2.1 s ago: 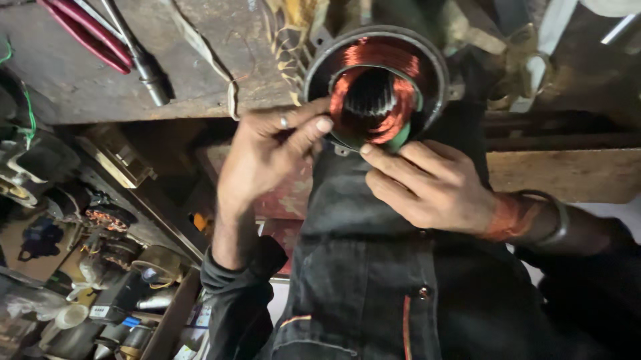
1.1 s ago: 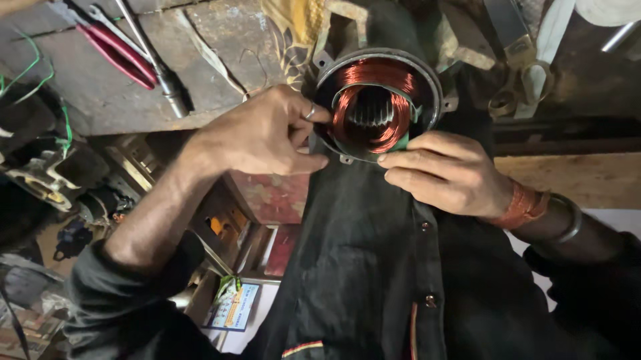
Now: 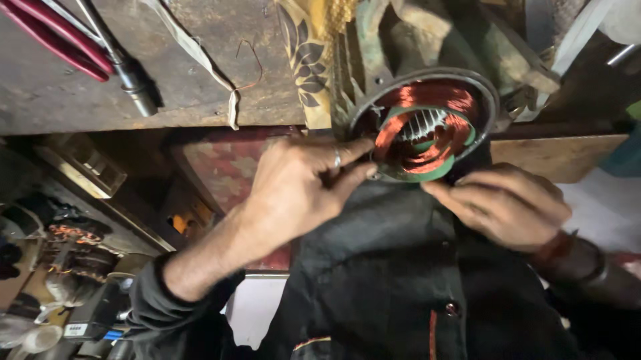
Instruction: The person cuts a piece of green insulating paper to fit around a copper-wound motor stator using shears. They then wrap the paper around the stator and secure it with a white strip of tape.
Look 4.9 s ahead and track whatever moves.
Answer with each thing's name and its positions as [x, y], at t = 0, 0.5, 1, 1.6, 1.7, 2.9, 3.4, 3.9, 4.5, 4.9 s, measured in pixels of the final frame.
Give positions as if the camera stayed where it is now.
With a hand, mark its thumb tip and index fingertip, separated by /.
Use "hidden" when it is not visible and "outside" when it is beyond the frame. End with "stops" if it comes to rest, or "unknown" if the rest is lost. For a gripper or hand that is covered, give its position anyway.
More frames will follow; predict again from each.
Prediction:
copper-wound motor stator: [421, 100] [403, 79] [407, 85] [411, 78] [411, 82] [411, 97] [402, 122] [388, 125] [402, 129] [406, 130]
left hand: [369, 174]/[372, 143] [362, 162]/[362, 134] [362, 164]/[360, 133] [363, 165]/[360, 130] [364, 165]/[361, 131] [367, 165]/[359, 136] [376, 164]/[297, 133] [371, 158]/[298, 99] [364, 143]/[322, 97] [354, 140]/[330, 99]
right hand: [439, 191]/[446, 178] [418, 171]/[427, 155] [418, 174]/[425, 151] [419, 175]/[420, 153] [421, 176]/[419, 156] [407, 179]/[407, 169] [412, 177]/[418, 159] [406, 156]/[415, 138] [406, 169]/[423, 154] [444, 165]/[462, 142]

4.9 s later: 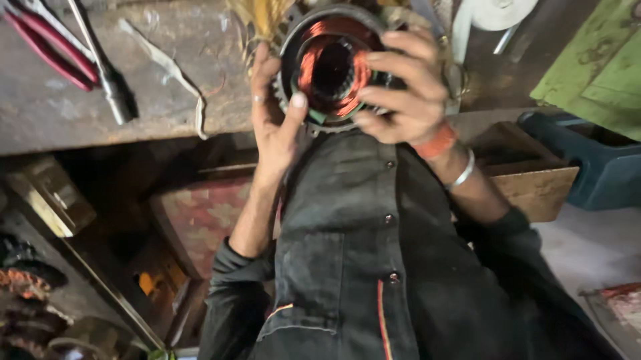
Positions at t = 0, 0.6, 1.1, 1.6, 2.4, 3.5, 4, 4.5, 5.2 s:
copper-wound motor stator: [334, 66] [344, 55] [343, 62] [332, 75] [330, 67] [342, 77] stops
strip of white cloth tape: [178, 74] [178, 74] [178, 74] [178, 74] [178, 74] [178, 74] [178, 74] [175, 63] [314, 163]
roll of white tape: [500, 8] outside outside outside outside hidden outside outside outside
left hand: [301, 97]/[278, 64] [404, 78]/[385, 8] [415, 107]/[395, 15] [371, 101]/[344, 35] [375, 116]/[338, 32] [239, 102]/[235, 103] [148, 164]/[166, 161] [207, 97]/[196, 97] [300, 150]/[280, 142]
right hand: [372, 99]/[382, 79] [496, 22]/outside [425, 69]/[427, 60] [367, 67]/[366, 53] [453, 41]/[450, 18] unknown

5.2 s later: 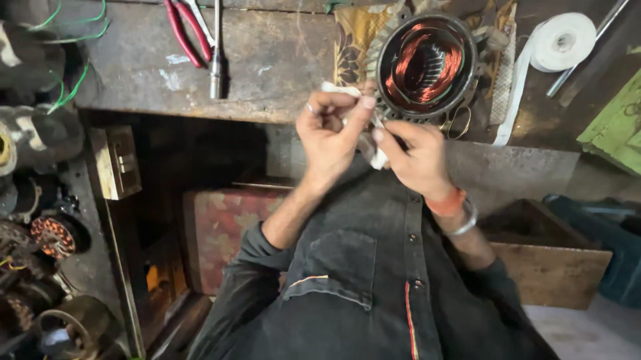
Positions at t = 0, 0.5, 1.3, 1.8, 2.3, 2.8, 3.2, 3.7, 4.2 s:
strip of white cloth tape: [369, 135] [396, 137] [337, 132] [284, 128] [457, 121] [281, 44] [365, 102] hidden hidden
left hand: [368, 104]/[354, 94] [387, 137]/[398, 138] [191, 118]/[204, 114] [145, 163]/[168, 165] [34, 82]/[57, 81] [188, 76]/[201, 74] [178, 61]/[194, 60] [217, 73]/[218, 68] [354, 120]/[351, 101]
right hand: [377, 132]/[377, 128] [423, 137]/[415, 137] unknown

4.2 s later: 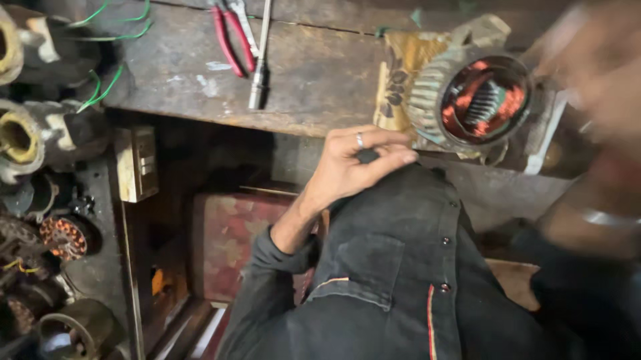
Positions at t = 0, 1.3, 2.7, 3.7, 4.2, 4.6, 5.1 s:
brown wooden stick: hidden hidden hidden outside outside outside [375, 50]
left hand: [403, 158]/[402, 140] [419, 195]/[414, 192] [360, 83]/[344, 67] [420, 23]/outside [402, 21]/outside [404, 25]/outside [415, 29]/outside
right hand: [512, 113]/[503, 107] [620, 188]/[617, 190] outside outside [419, 11]/[423, 11] outside [430, 33]/[411, 7]

